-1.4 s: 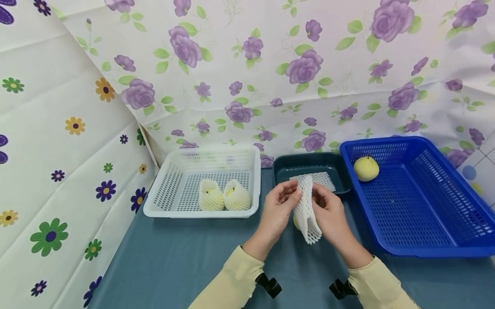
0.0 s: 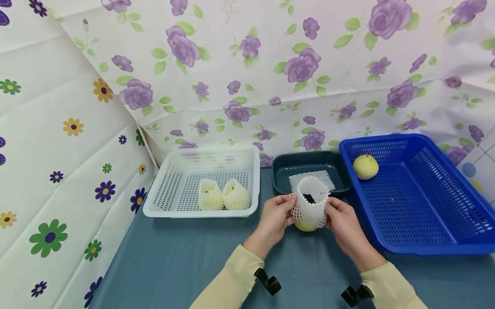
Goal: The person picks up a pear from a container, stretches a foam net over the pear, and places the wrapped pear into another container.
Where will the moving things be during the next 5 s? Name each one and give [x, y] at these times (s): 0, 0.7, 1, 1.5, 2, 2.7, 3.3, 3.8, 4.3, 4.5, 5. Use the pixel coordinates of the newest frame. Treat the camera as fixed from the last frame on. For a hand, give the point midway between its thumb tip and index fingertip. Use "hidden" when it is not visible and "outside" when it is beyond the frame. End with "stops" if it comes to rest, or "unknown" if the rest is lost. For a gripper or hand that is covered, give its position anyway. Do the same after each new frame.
white foam net sleeve: [311, 202] [308, 207] [307, 208] stops
left hand: [293, 195] [292, 202] [291, 203] [291, 204] [289, 204] [287, 210] [285, 208] [297, 212] stops
right hand: [313, 200] [314, 207] [314, 207] [317, 208] [317, 208] [317, 210] [321, 208] [307, 212] [306, 214] stops

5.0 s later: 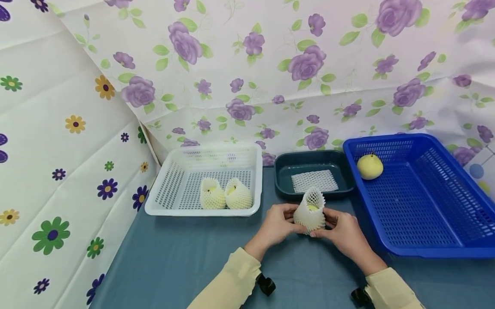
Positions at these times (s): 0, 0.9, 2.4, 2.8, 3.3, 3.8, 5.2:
white foam net sleeve: [310, 211] [310, 212] [310, 215] [310, 207] [310, 190] [309, 187] [308, 180]
yellow pear: [310, 216] [310, 216] [310, 217] [309, 212] [311, 196] [311, 194] [308, 185]
left hand: [301, 215] [301, 215] [300, 215] [299, 209] [295, 197] [295, 196] [290, 187]
right hand: [309, 218] [310, 216] [308, 217] [307, 212] [312, 195] [312, 195] [313, 187]

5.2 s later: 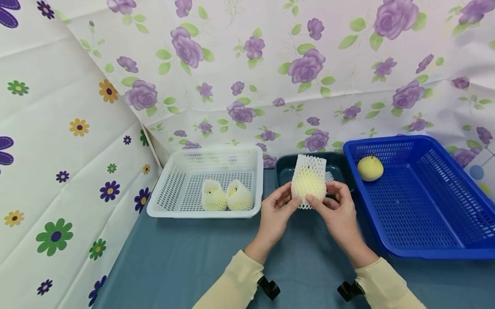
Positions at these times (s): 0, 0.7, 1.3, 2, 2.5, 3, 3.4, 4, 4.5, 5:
white foam net sleeve: [309, 181] [306, 181] [302, 183] [287, 191] [262, 188] [215, 174] [194, 172] [174, 174] [178, 182] [183, 191]
yellow pear: [309, 186] [305, 186] [302, 189] [291, 197] [266, 194] [222, 178] [201, 174] [179, 177] [182, 185] [185, 195]
left hand: [290, 189] [288, 188] [293, 188] [290, 197] [264, 190] [223, 179] [202, 174] [180, 175] [182, 184] [186, 193]
right hand: [313, 189] [312, 187] [306, 190] [293, 197] [280, 197] [257, 201] stops

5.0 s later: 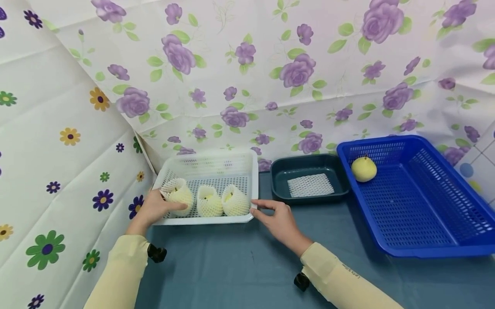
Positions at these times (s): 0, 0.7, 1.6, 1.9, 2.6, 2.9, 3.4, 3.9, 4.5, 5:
left hand: [181, 199] [187, 206] [187, 204] [182, 199] [198, 167] [228, 172] [270, 190] [282, 194] [318, 182] [344, 190]
right hand: [249, 204] [248, 205] [249, 205] [249, 204] [253, 201] [259, 198] [274, 201] [288, 197] [357, 150] [374, 146]

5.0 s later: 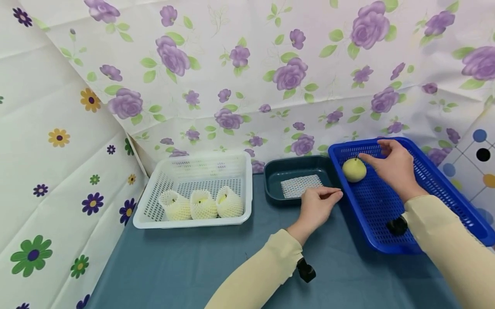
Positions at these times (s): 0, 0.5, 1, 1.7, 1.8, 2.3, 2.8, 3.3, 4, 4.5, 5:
yellow pear: [354, 170] [354, 170] [353, 170] [352, 172] [352, 173] [353, 179] [355, 179] [359, 170] [340, 172] [319, 190] [310, 201]
left hand: [336, 190] [346, 196] [349, 197] unknown
right hand: [364, 147] [353, 157] [347, 163] [343, 171] [343, 172] [344, 180] [345, 181] [349, 169] [330, 167] [308, 188] [302, 199]

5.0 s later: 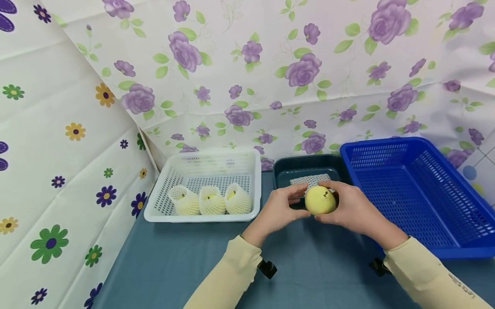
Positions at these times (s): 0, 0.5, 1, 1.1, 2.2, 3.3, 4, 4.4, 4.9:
yellow pear: [320, 201] [314, 207] [312, 215] [311, 217] [308, 221] stops
left hand: [306, 197] [306, 204] [304, 213] [304, 216] [301, 221] [287, 210] [279, 191] stops
right hand: [312, 198] [308, 205] [307, 213] [306, 216] [303, 219] [306, 218] [307, 188] [303, 184] [299, 186]

